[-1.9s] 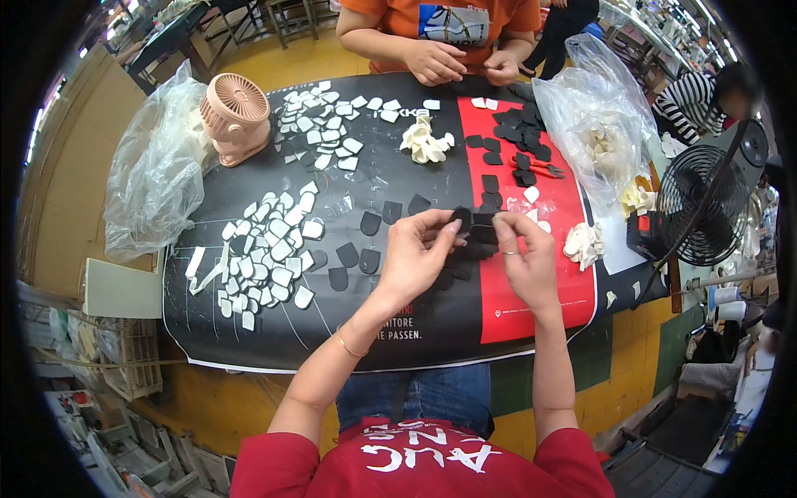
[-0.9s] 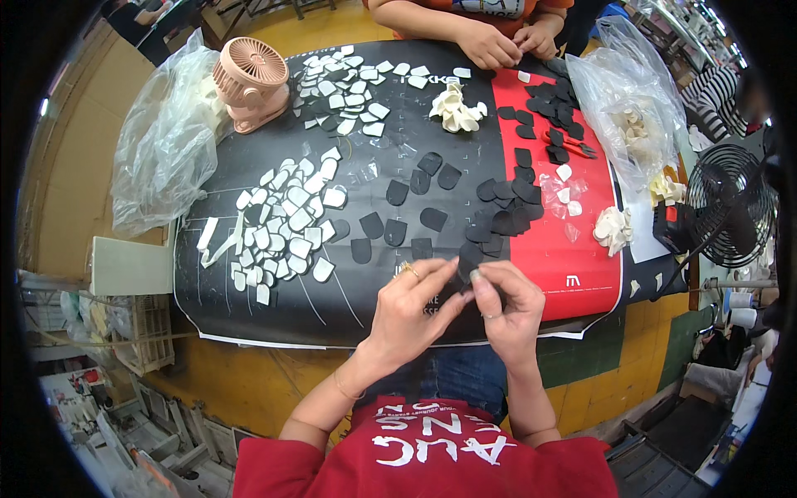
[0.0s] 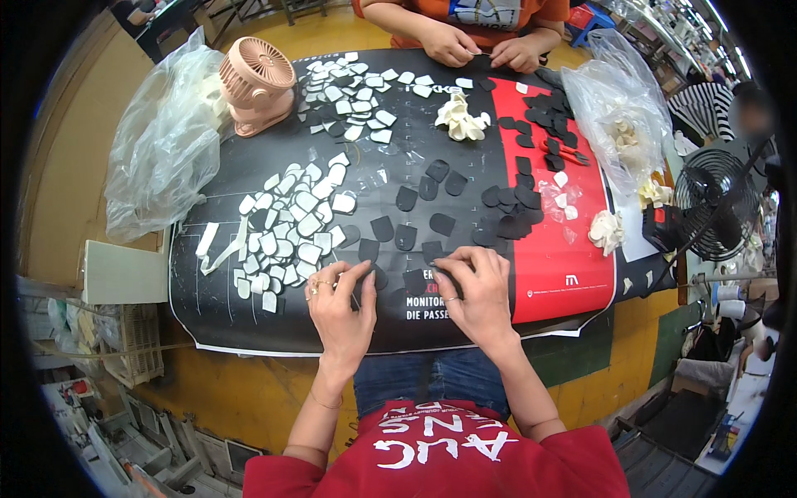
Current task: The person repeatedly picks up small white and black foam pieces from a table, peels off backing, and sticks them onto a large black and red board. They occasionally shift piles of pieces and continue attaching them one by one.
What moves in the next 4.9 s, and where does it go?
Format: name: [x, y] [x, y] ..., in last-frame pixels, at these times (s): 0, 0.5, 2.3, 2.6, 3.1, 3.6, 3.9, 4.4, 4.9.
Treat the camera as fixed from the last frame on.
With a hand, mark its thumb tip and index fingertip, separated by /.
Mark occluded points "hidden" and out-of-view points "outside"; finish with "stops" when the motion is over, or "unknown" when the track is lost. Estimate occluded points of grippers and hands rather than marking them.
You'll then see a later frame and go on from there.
left hand: [373, 279]/[367, 265] [476, 280]/[476, 261] [500, 260]/[502, 245] [499, 251]/[503, 243] [478, 247]/[473, 234] [518, 233]/[514, 227] [521, 236]/[517, 231] [480, 167]/[471, 167] [517, 244]/[516, 226]
right hand: [444, 277]/[446, 265] [497, 255]/[500, 234] [519, 280]/[521, 257] [519, 278]/[521, 258] [529, 275]/[532, 259] [523, 272]/[526, 256] [530, 261]/[544, 235] [524, 262]/[541, 238] [530, 270]/[539, 251]

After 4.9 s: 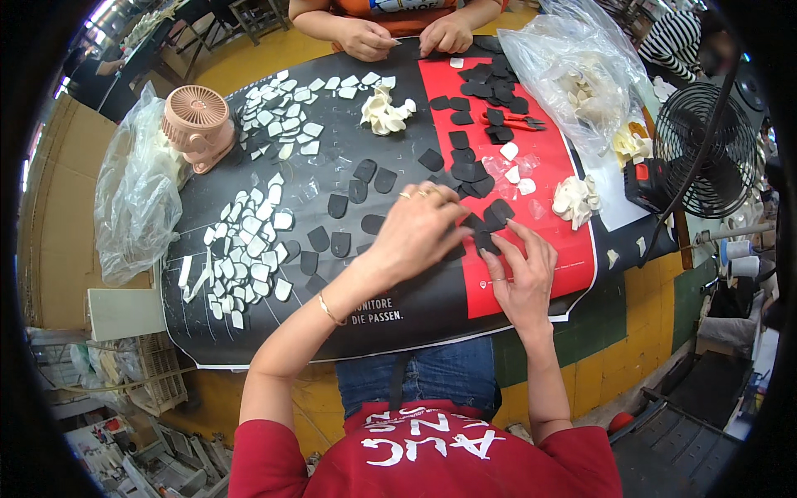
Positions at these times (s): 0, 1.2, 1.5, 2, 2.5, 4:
black foam piece: hidden [494, 290] [443, 303] [443, 326] [443, 267] [452, 266]
black foam piece: hidden [500, 290] [447, 301] [482, 300] [497, 249] [497, 249]
left hand: [466, 232]/[463, 212] [475, 291]/[477, 290] [444, 318]/[444, 308] [448, 330]/[453, 320] [427, 273]/[429, 254] [458, 279]/[446, 275]
right hand: [489, 256]/[498, 235] [509, 279]/[504, 279] [455, 311]/[460, 298] [495, 287]/[488, 294] [521, 242]/[522, 233] [573, 207]/[576, 206]

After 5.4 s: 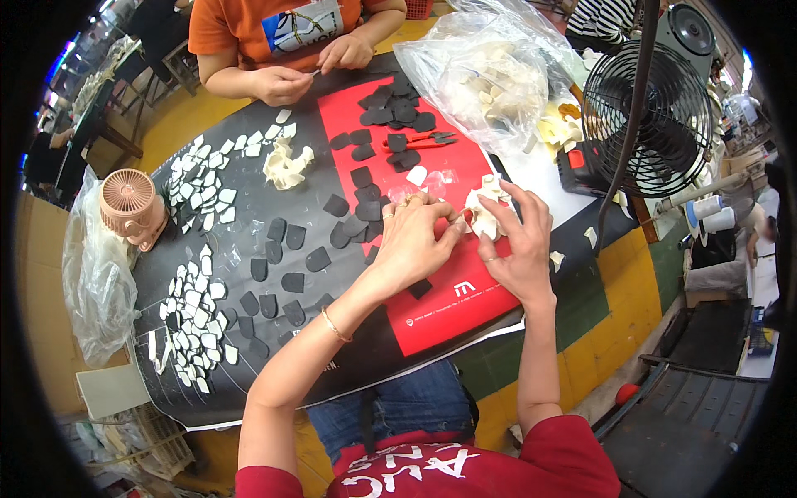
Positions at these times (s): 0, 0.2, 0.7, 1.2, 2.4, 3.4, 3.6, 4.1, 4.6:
white adhesive foam piece: hidden [470, 217] [409, 333] [392, 360] [401, 322] [391, 319] stops
clump of cream backing papers: [488, 207] [487, 196] [520, 194] stops
left hand: [459, 229]/[448, 228] [463, 232]/[449, 227] [385, 336]/[387, 331] [372, 373]/[367, 358] [367, 341]/[365, 325] [371, 343]/[370, 326] stops
right hand: [488, 235]/[482, 200] [483, 222]/[483, 207] [463, 307]/[450, 281] [398, 367]/[385, 325] [401, 322]/[401, 310] [394, 318]/[396, 312] stops

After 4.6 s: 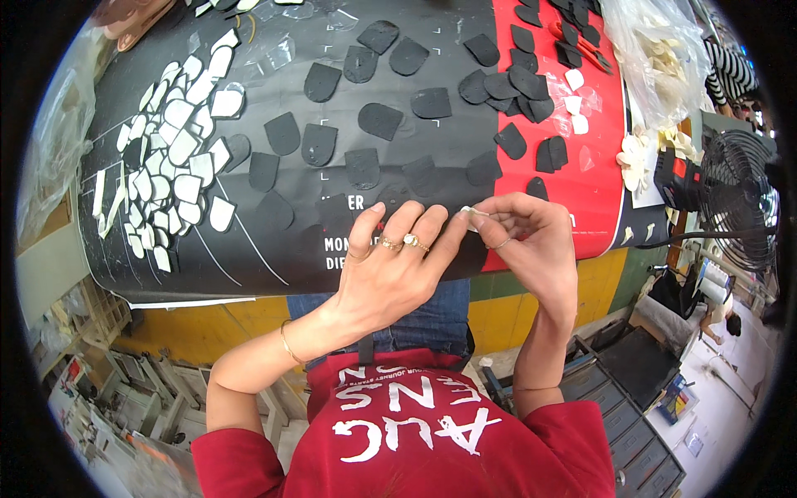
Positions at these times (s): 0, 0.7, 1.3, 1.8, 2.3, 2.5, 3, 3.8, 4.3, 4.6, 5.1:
black foam piece: [471, 219] [469, 219] [466, 217] [467, 240] hidden hidden hidden hidden hidden hidden hidden
white adhesive foam piece: [471, 218] [462, 222] [457, 218] [464, 235] hidden hidden hidden hidden hidden hidden hidden
white adhesive foam piece: [579, 124] [579, 124] [579, 124] [579, 124] [579, 124] [579, 124] [568, 121] [528, 223] [501, 274] [494, 285] [483, 274]
left hand: [435, 244]/[448, 216] [425, 242]/[445, 221] [419, 240]/[438, 220] [444, 256]/[445, 233] [200, 204]/[194, 193] [177, 204]/[159, 189] [398, 241]/[403, 225] [472, 246]/[517, 224] [474, 293]/[480, 278] [471, 305]/[465, 287] [460, 280]/[463, 265]
right hand: [476, 218]/[475, 213] [477, 216]/[488, 224] [485, 205]/[514, 201] [510, 198]/[533, 186] [574, 212]/[582, 205] [614, 197]/[619, 194] [565, 117]/[577, 125] [506, 243]/[526, 277] [483, 285]/[495, 236] [484, 295]/[488, 259] [478, 281]/[487, 249]

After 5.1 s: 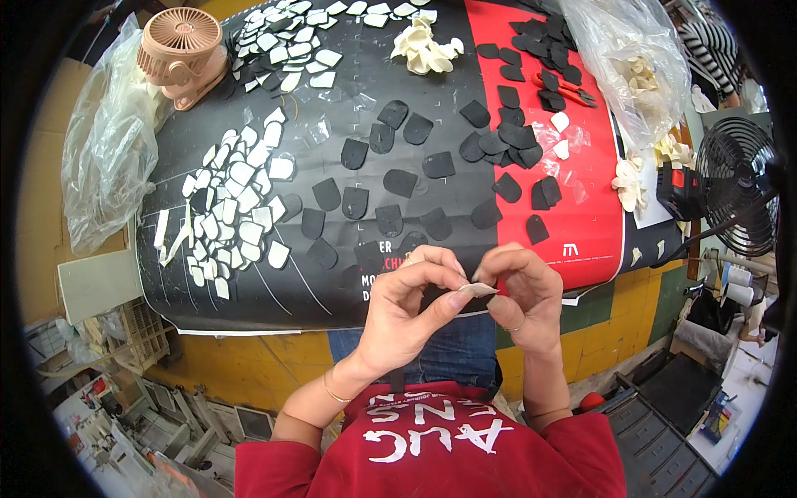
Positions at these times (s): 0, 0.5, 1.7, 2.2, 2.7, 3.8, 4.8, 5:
black foam piece: [436, 224] [436, 224] [436, 224] [436, 224] [436, 224] hidden [456, 257] [456, 257]
white adhesive foam piece: [477, 290] [471, 290] [522, 272] [614, 264] [476, 276] [475, 282] [455, 256] [454, 255]
left hand: [466, 302]/[467, 289] [459, 296]/[459, 284] [493, 286]/[507, 268] [587, 245]/[589, 163] [465, 279]/[464, 245] [458, 311]/[447, 270] [441, 299]/[442, 272] [440, 301]/[442, 273]
right hand: [480, 301]/[487, 276] [480, 292]/[479, 283] [513, 285]/[523, 278] [608, 275]/[615, 271] [485, 298]/[501, 271] [495, 280]/[490, 270] [473, 254]/[470, 247] [471, 251]/[468, 244]

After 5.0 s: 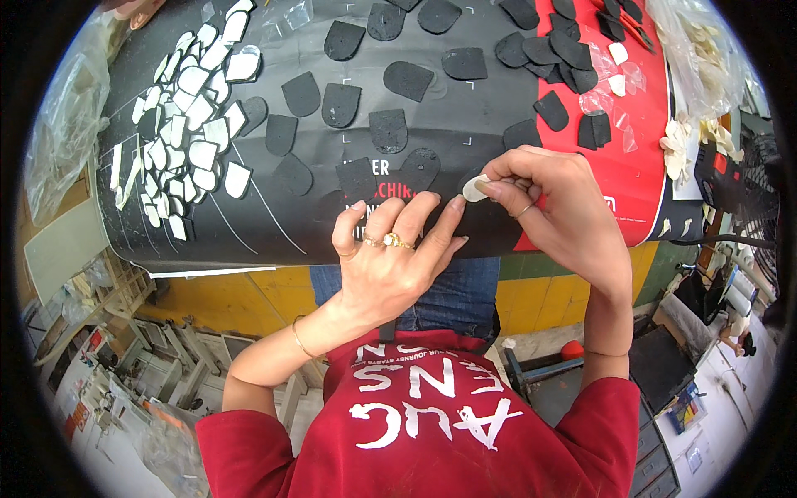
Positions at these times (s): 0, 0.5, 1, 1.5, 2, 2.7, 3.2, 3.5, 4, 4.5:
black foam piece: [474, 189] [475, 191] [479, 191] [479, 189] [479, 188] [477, 190] [480, 190] [467, 213] [384, 170] hidden
white adhesive foam piece: [476, 188] [477, 190] [487, 195] [484, 192] [483, 191] [478, 192] [477, 191] [462, 208] [380, 164] hidden
left hand: [445, 239]/[452, 206] [447, 239]/[453, 207] [450, 236]/[456, 204] [452, 236]/[454, 203] [453, 236]/[456, 204] [449, 238]/[464, 206] [449, 233]/[458, 208] [450, 229]/[441, 218] [352, 175]/[340, 179] [254, 172]/[230, 154]
right hand: [494, 184]/[491, 174] [492, 186]/[493, 183] [501, 201]/[499, 188] [496, 193]/[496, 185] [494, 193]/[493, 186] [483, 189]/[504, 188] [501, 163]/[534, 150] [535, 182]/[550, 173] [633, 123]/[637, 128] [602, 48]/[614, 51]

